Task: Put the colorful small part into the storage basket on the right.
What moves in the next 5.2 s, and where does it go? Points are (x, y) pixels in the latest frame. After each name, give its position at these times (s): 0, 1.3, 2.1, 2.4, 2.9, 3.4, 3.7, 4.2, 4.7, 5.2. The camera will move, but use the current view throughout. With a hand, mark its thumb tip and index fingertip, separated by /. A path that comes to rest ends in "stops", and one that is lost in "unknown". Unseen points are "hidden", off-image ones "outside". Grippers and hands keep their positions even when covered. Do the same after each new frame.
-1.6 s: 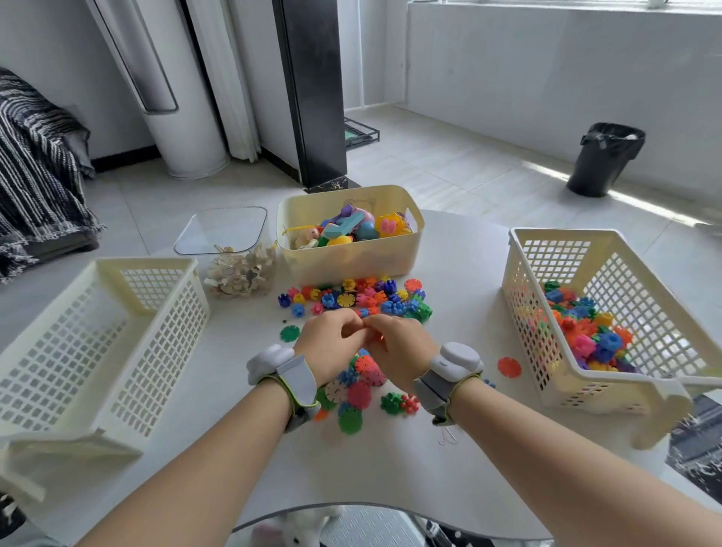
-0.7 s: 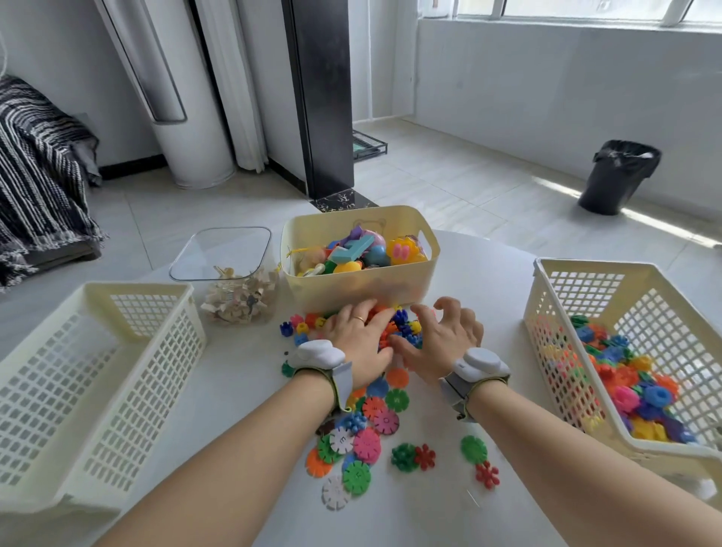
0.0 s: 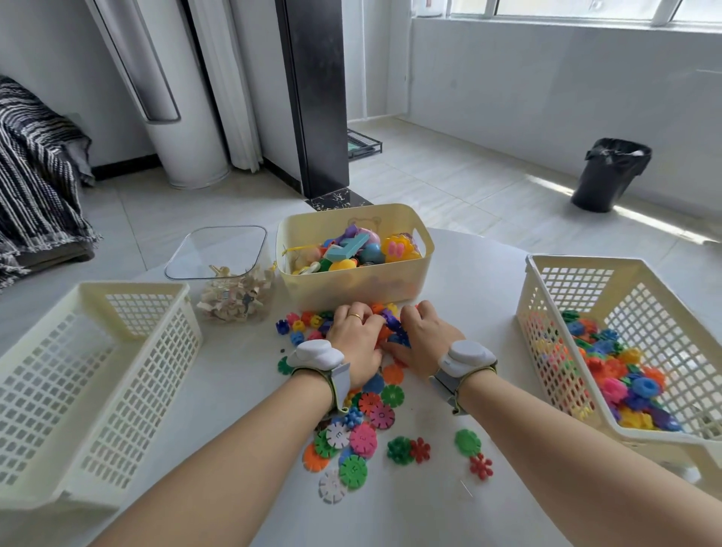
handful of red and blue blocks: (390, 327) (458, 318) (620, 379) stops
handful of pink, yellow and orange blocks: (305, 324) (305, 324) (305, 324) (305, 324) (305, 324) (346, 325) (348, 333) (334, 334) (335, 338) (336, 343)
left hand: (378, 343)/(380, 317) (459, 291)/(456, 301) (614, 297)/(618, 301) (545, 293)/(551, 297) (358, 315)/(378, 307) (348, 335)/(340, 308) (352, 344)/(347, 315) (327, 332)/(319, 310) (345, 336)/(345, 318) (311, 350)/(328, 325)
right hand: (384, 341)/(405, 319) (455, 299)/(473, 292) (650, 310)/(638, 313) (594, 292)/(588, 299) (427, 324)/(429, 306) (356, 335)/(365, 301) (357, 341)/(359, 313) (360, 341)/(361, 313) (352, 344)/(345, 326) (389, 346)/(373, 327)

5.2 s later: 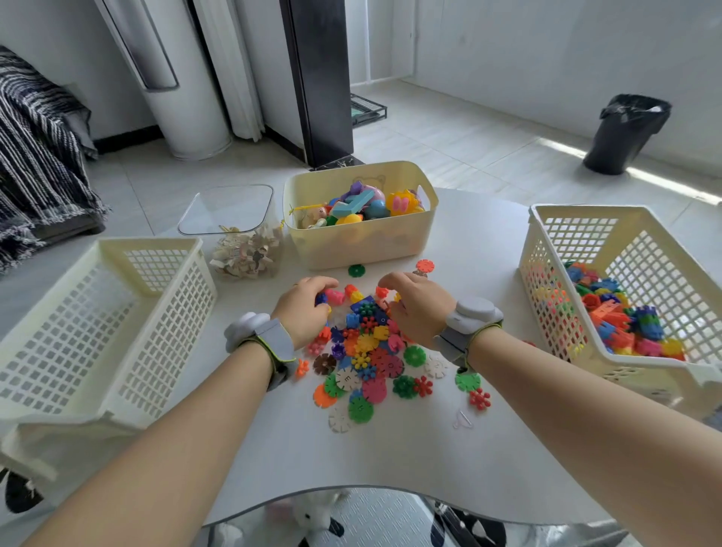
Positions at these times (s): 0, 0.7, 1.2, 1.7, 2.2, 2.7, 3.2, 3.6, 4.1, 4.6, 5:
handful of pink, yellow and orange blocks: (344, 297) (361, 296) (360, 291) (409, 266) (614, 253) (631, 300) hidden hidden hidden hidden hidden
left hand: (320, 302)/(336, 279) (343, 292)/(356, 282) (350, 291)/(358, 279) (399, 269)/(403, 259) (597, 257)/(618, 244) (609, 270)/(632, 263) (480, 272)/(506, 265) (369, 295)/(385, 285) (368, 333)/(365, 297) (351, 325)/(333, 292) (333, 320)/(339, 320)
right hand: (394, 296)/(379, 279) (387, 303)/(380, 288) (398, 292)/(387, 286) (435, 266)/(421, 256) (636, 258)/(630, 246) (704, 294)/(659, 281) (578, 255)/(531, 260) (425, 307)/(406, 297) (375, 314)/(388, 317) (383, 319)/(395, 322) (394, 308)/(399, 311)

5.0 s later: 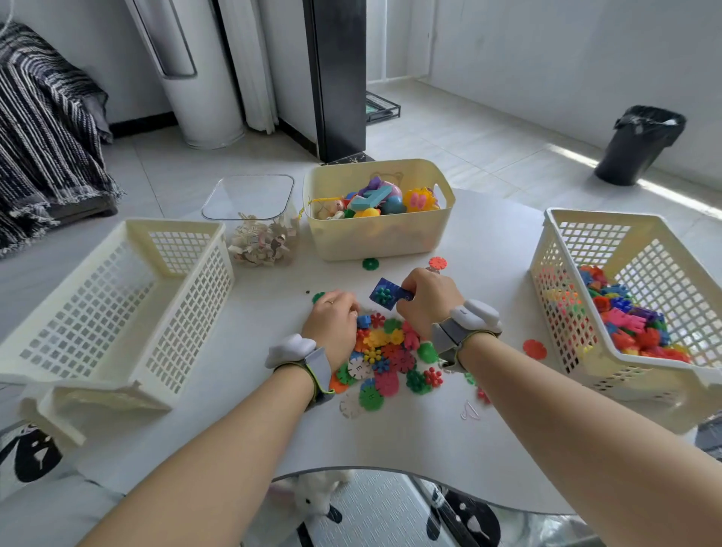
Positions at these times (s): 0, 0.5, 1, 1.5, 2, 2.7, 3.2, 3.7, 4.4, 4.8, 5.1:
dark blue square piece: (387, 293) (389, 290) (391, 271) (376, 213) (367, 202) hidden hidden hidden hidden hidden hidden
handful of mixed colorful blocks: (378, 333) (378, 333) (378, 333) (378, 333) (378, 333) (378, 333) (378, 333) (372, 331) (378, 305) (399, 312) (410, 314)
left hand: (347, 309)/(353, 310) (351, 302)/(353, 302) (356, 279)/(357, 257) (347, 227)/(331, 204) (340, 195)/(332, 185) (319, 257)/(341, 241) (348, 318)/(349, 299) (361, 331)/(350, 309) (375, 309)/(366, 296) (400, 313)/(395, 294) (368, 280)/(384, 272)
right hand: (408, 300)/(413, 304) (414, 291)/(412, 294) (414, 273)/(407, 270) (393, 212)/(395, 201) (382, 195)/(389, 192) (405, 245)/(381, 237) (395, 314)/(385, 303) (403, 326)/(393, 314) (387, 302)/(399, 299) (405, 282)/(388, 295) (397, 285)/(391, 297)

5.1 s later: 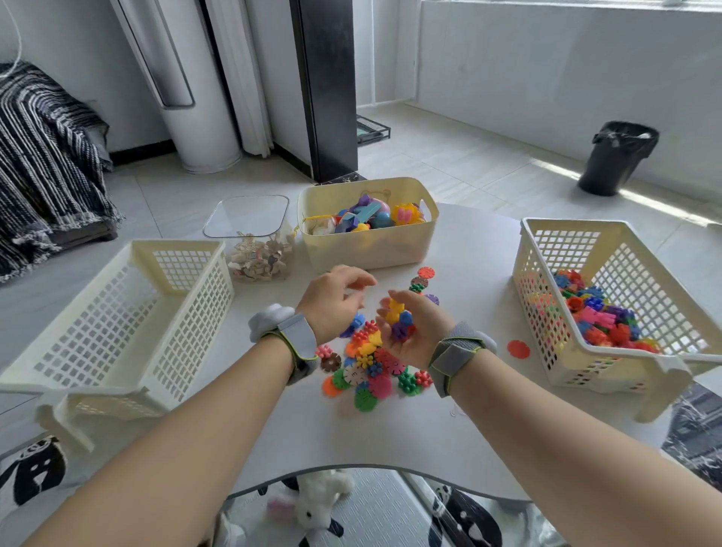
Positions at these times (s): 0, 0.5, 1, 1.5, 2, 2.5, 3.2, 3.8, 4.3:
handful of mixed colorful blocks: (398, 319) (429, 322) (439, 307) (407, 317) (403, 317) (518, 245) (590, 305) stops
left hand: (358, 289)/(374, 282) (359, 311)/(370, 298) (363, 305)/(373, 303) (361, 306)/(370, 300) (397, 313)/(399, 311) (513, 248)/(511, 245) (532, 248)/(547, 240) (419, 302)/(436, 293) (368, 318)/(387, 305)
right hand: (386, 293)/(380, 304) (420, 300)/(413, 309) (429, 300)/(424, 301) (413, 324)/(408, 319) (414, 324)/(419, 320) (518, 242)/(526, 230) (608, 253)/(599, 260) (477, 297)/(462, 285) (443, 324)/(427, 302)

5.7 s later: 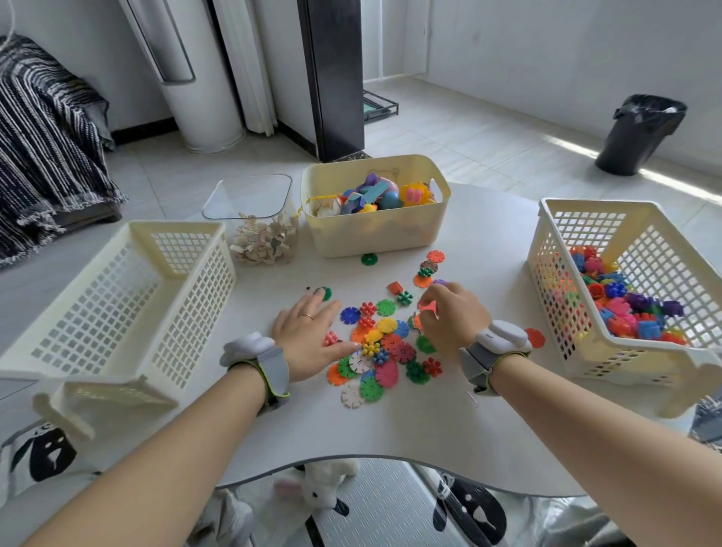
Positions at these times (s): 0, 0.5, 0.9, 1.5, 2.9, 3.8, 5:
small red block: (395, 288) (395, 288) (395, 288) (390, 292) (457, 182) (464, 180) hidden
left hand: (356, 340)/(339, 296) (383, 308)/(377, 284) (375, 282)/(384, 263) (390, 290)/(389, 284) (456, 183)/(456, 178) (460, 187)/(466, 181) (340, 281)/(345, 268)
right hand: (428, 307)/(420, 301) (426, 300)/(403, 284) (452, 291)/(434, 275) (459, 290)/(444, 272) (515, 219)/(502, 212) (520, 228)/(497, 215) (400, 277)/(414, 269)

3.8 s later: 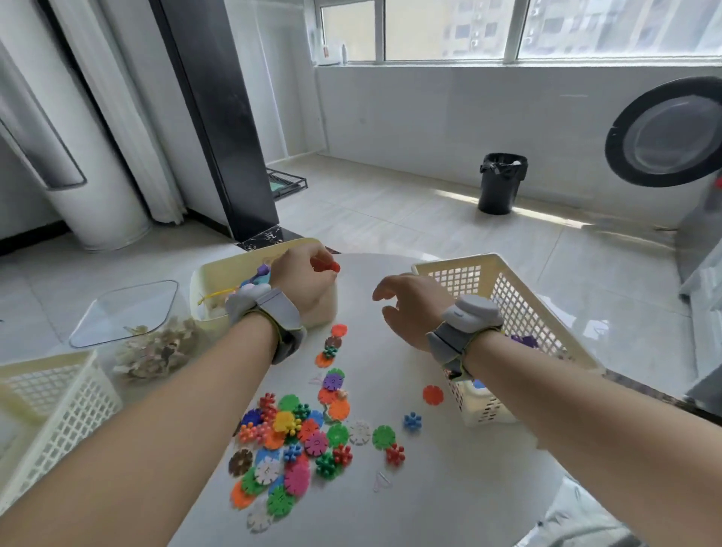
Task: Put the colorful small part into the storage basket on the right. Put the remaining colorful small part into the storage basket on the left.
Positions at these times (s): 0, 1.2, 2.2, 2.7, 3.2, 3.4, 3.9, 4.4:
pile of colorful snowflake discs: (289, 447) (289, 447) (293, 442) (286, 460) (305, 443) (303, 440) (288, 404) (281, 403)
left hand: (332, 272)/(337, 265) (240, 381)/(245, 364) (281, 388)/(284, 359) (267, 424)/(266, 397) (313, 492)/(283, 421) (316, 483)/(283, 410) (296, 451)/(286, 421) (289, 434)/(274, 430)
right hand: (388, 301)/(370, 291) (304, 360)/(319, 347) (309, 381)/(303, 350) (309, 421)/(313, 384) (360, 426)/(372, 388) (314, 470)/(333, 389) (288, 431)/(296, 409) (291, 411)/(310, 416)

